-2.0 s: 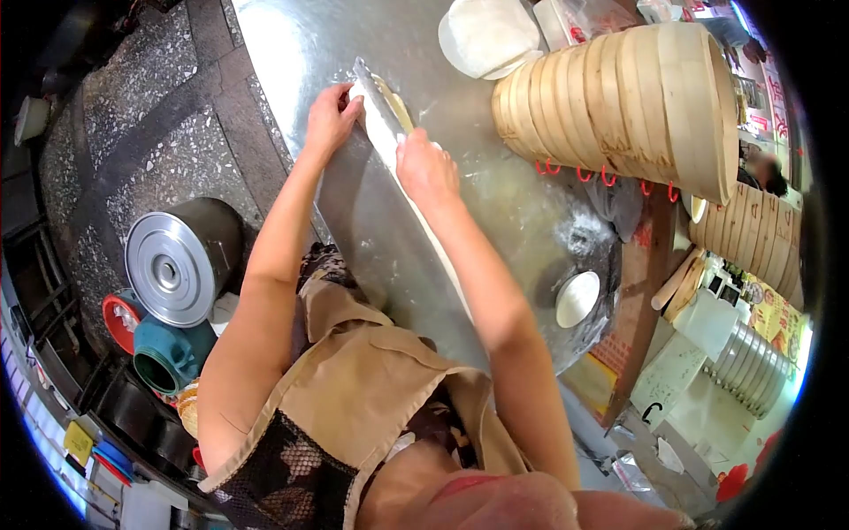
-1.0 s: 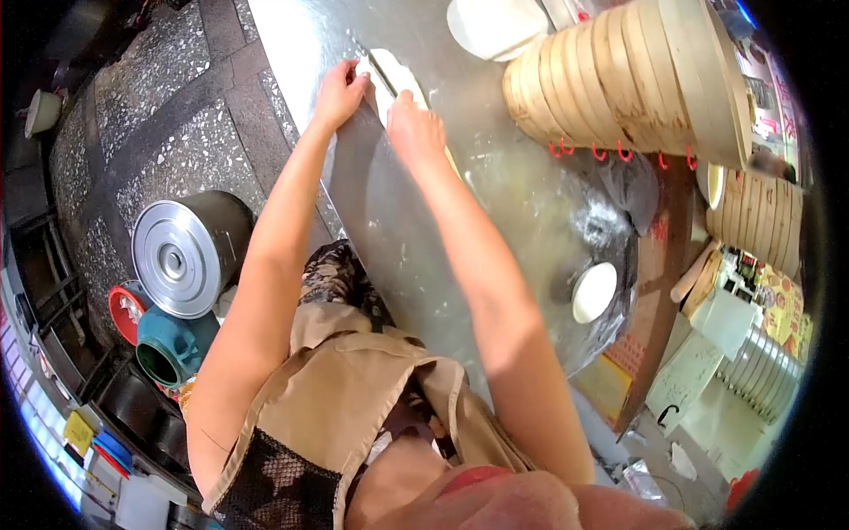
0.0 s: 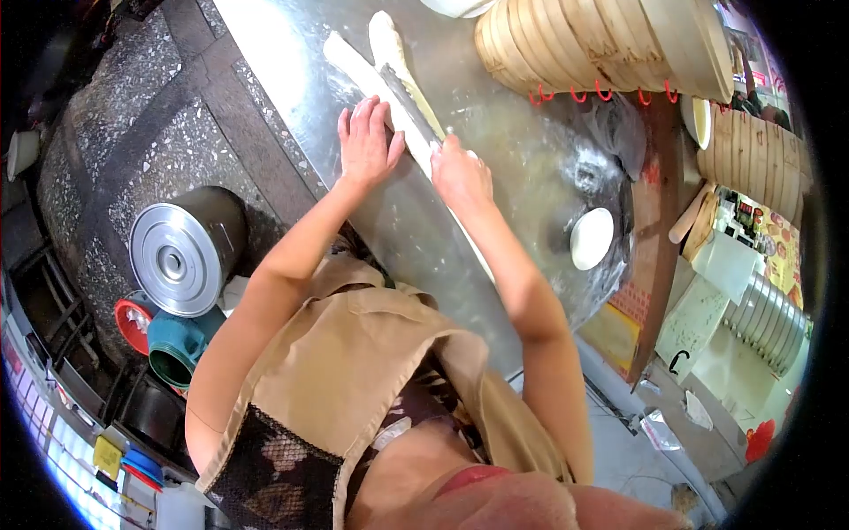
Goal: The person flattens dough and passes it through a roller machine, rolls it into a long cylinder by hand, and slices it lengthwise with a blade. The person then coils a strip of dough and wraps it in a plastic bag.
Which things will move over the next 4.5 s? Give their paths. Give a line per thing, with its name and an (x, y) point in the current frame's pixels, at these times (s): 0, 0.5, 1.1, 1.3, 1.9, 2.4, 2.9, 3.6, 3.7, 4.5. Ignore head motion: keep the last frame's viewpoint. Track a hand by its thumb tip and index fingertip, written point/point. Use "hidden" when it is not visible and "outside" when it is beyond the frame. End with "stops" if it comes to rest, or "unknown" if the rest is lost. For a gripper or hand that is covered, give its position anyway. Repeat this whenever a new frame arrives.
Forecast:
steel cleaver: (410, 106) (410, 104) (481, 170) (471, 184) (452, 158) (487, 146) (500, 243) (496, 243) (496, 239) (486, 233)
thick dough strip: (427, 113) (425, 107) (467, 191) (460, 163) (460, 163) (471, 191) (482, 196) (500, 234) (502, 236) (509, 238)
thin dough strip: (426, 162) (413, 137) (478, 243) (475, 234) (457, 201) (466, 211) (481, 242) stops
left hand: (401, 134)/(385, 103) (403, 132)/(386, 104) (431, 175)/(411, 145) (457, 206)/(437, 173) (455, 201)/(437, 168) (455, 201)/(438, 168) (454, 200)/(436, 172) (533, 190)/(538, 157) (535, 190)/(541, 156) (524, 181)/(529, 153)
right hand: (437, 152)/(451, 152) (419, 132)/(432, 133) (493, 213)/(502, 213) (486, 228)/(494, 227) (471, 204)/(481, 203) (491, 184)/(495, 188) (511, 281)/(517, 281) (505, 268)/(511, 269) (504, 264)/(510, 266) (498, 257)/(502, 259)

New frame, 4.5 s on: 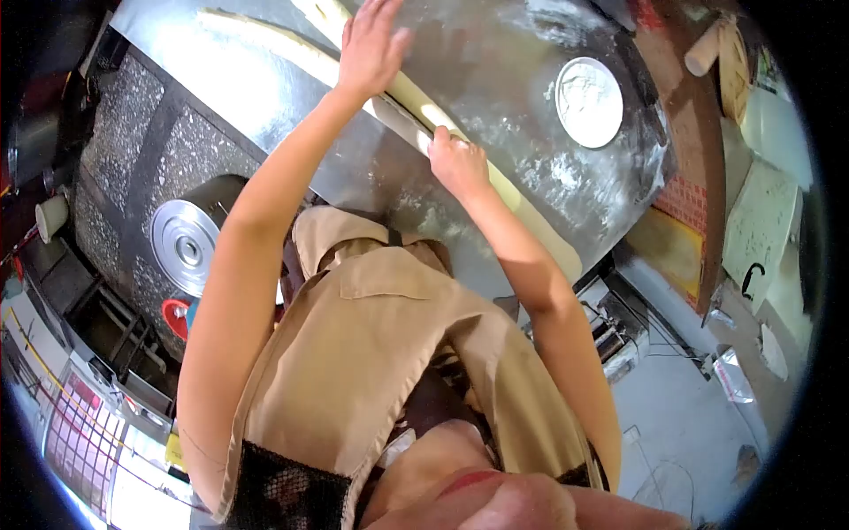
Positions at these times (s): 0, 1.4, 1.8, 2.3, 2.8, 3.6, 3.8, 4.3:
steel cleaver: (410, 114) (487, 176) (482, 174) (478, 170) (536, 192) (538, 235) (536, 231) (525, 220)
thick dough strip: (417, 102) (480, 159) (434, 94) (476, 145) (508, 168) (498, 162) (496, 154) (502, 149)
thin dough strip: (391, 117) (391, 117) (391, 117) (391, 117) (433, 145) (449, 167) stops
left hand: (400, 28)/outside (498, 113)/(493, 87) (495, 109)/(494, 79) (486, 97)/(484, 69) (424, 111)/(424, 92) (557, 175)/(556, 157) (550, 168)/(553, 148) (538, 167)/(547, 149)
right hand: (437, 140)/(446, 142) (512, 205)/(514, 204) (503, 199)/(508, 196) (499, 192)/(503, 191) (541, 224)/(548, 224) (553, 260)/(557, 258) (552, 255)/(554, 255) (545, 242)/(547, 241)

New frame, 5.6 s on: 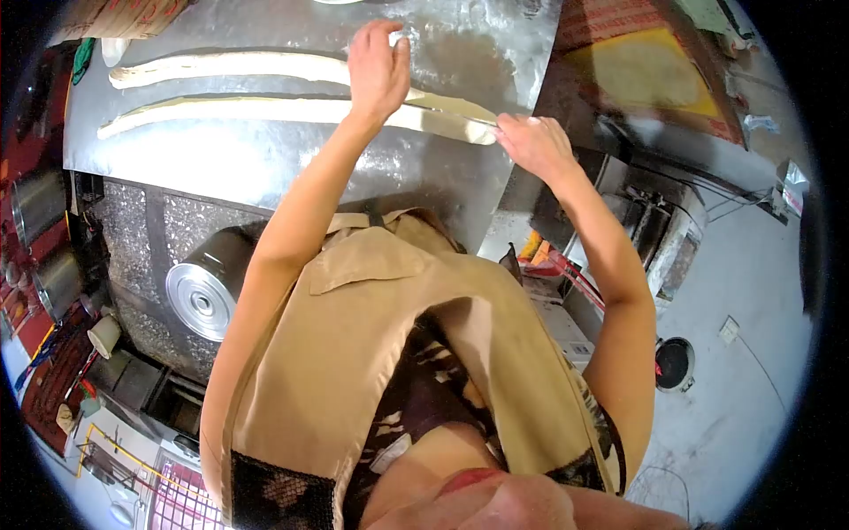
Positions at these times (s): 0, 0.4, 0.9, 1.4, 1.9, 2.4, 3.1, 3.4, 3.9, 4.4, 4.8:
steel cleaver: (460, 117) (459, 117) (461, 121) (466, 126) (451, 101) (465, 84) (486, 123) (487, 122) outside stops
thick dough strip: (314, 68) (322, 69) (327, 70) (335, 71) (330, 68) (332, 57) (331, 58) (331, 58) (331, 58) (258, 52) (252, 62)
thin dough strip: (308, 110) (308, 110) (308, 110) (308, 110) (313, 117) (312, 117) (320, 115) (310, 118) (284, 112) (263, 113) (263, 113)
left hand: (403, 45)/(396, 27) (423, 53)/(414, 30) (426, 62)/(424, 39) (440, 68)/(441, 47) (395, 119)/(390, 106) (397, 135)/(400, 117) (459, 143)/(470, 132) (455, 148)/(469, 133) (457, 133)/(470, 111) (346, 78)/(346, 43) (251, 80)/(237, 42)
right hand: (496, 131)/(508, 128) (500, 127)/(504, 127) (504, 134)/(503, 129) (499, 135)/(503, 133) (490, 112)/(503, 111) (505, 109)/(518, 118) (520, 144)/(538, 147) (518, 138)/(535, 144) outside (421, 82)/(422, 47) (422, 93)/(425, 67)

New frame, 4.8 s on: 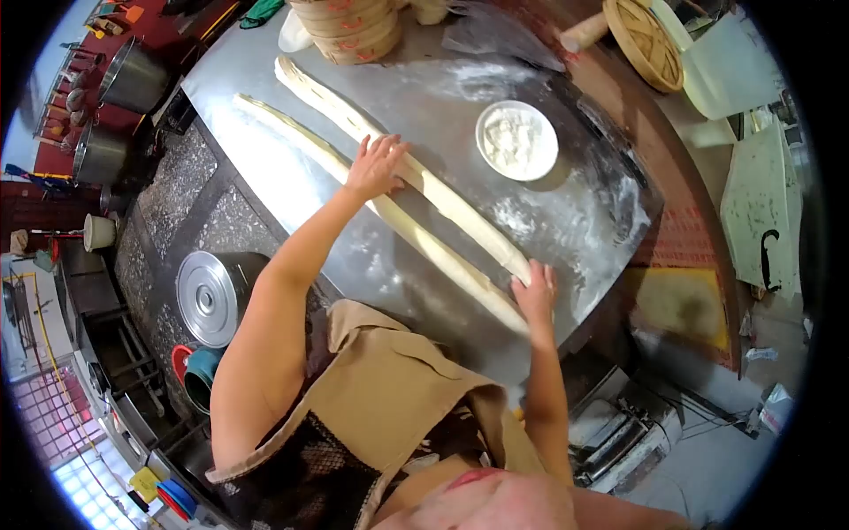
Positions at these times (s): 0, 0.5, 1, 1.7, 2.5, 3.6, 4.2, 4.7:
thick dough strip: (409, 170) (432, 144) (539, 84) (530, 89) (534, 89) (539, 99) (536, 96) (517, 77)
white bowl of flour: (517, 140) (517, 140) (517, 140) (517, 140) (517, 140) (623, 212) stops
left hand: (398, 182)/(409, 144) (368, 111)/(365, 86) (482, 83)/(481, 50) (448, 93)/(450, 63) (406, 116)/(396, 93) (407, 116)/(397, 92) (402, 116)/(395, 94) (451, 144)/(454, 116)
right hand: (514, 278)/(528, 260) (564, 230)/(573, 217) (636, 192)/(638, 195) (589, 204)/(587, 213) (562, 209)/(585, 218) (605, 235)/(599, 237) (535, 173)/(538, 176) (617, 214)/(622, 210)

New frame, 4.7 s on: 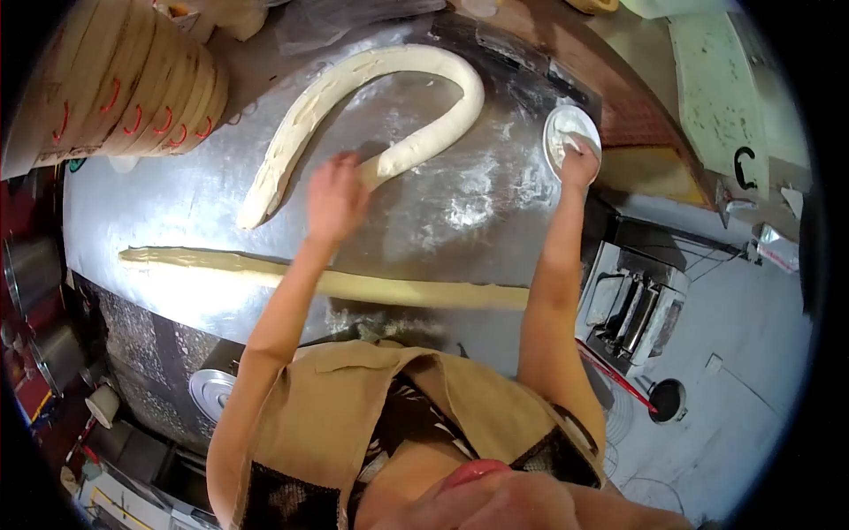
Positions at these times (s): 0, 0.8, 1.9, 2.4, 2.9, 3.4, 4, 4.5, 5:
thick dough strip: (398, 57) (426, 81) (337, 135) (376, 143) (440, 154) (412, 174) (384, 216) (367, 142) (404, 142)
left hand: (363, 185)/(349, 153) (234, 155)/(231, 121) (194, 199)/(199, 194) (282, 111)/(273, 92) (421, 138)/(418, 113) (364, 203)/(365, 165) (405, 239)/(415, 202) (272, 142)/(231, 114) (287, 187)/(277, 159)
right hand: (564, 144)/(567, 137) (528, 208)/(530, 171) (278, 183)/(274, 179) (454, 175)/(443, 157) (556, 231)/(559, 217) (459, 237)/(483, 211) (421, 238)/(438, 209) (428, 161)/(431, 134) (324, 158)/(330, 126)

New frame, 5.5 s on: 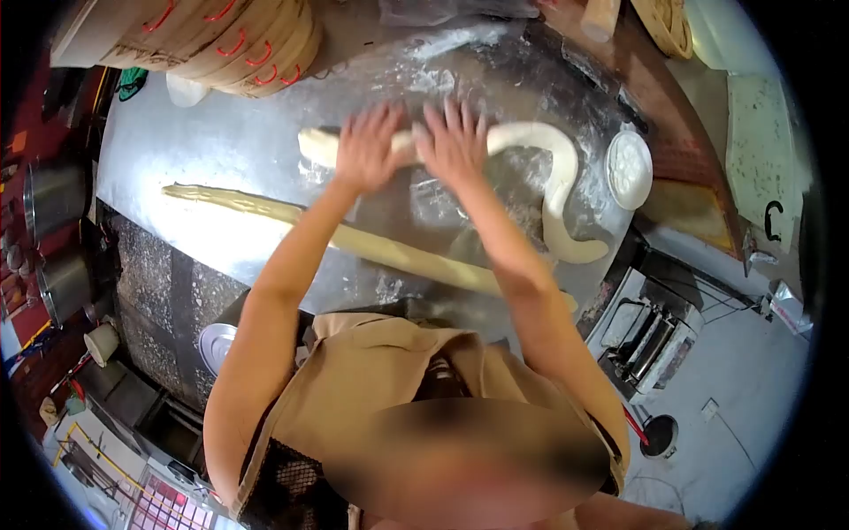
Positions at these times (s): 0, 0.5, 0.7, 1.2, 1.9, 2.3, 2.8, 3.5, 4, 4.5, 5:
thick dough strip: (515, 134) (520, 125) (512, 168) (522, 123) (557, 118) (550, 128) (539, 128) (524, 183) (463, 188) (373, 180) (379, 191)
left hand: (406, 151)/(400, 113) (407, 92)/(396, 64) (392, 201)/(383, 157) (424, 101)/(417, 71) (499, 182)/(509, 139) (522, 199)/(523, 175) (505, 90)/(507, 63) (514, 179)/(519, 146) (403, 187)/(382, 172) (508, 176)/(503, 148) (500, 193)/(499, 158)
right hand: (419, 141)/(434, 109) (444, 84)/(466, 63) (439, 207)/(448, 171) (498, 97)/(528, 77) (571, 200)/(577, 207) (576, 224)/(600, 225) (566, 112)/(576, 102) (543, 173)/(564, 158) (471, 201)/(481, 182) (516, 166)/(537, 151) (512, 183)/(535, 166)

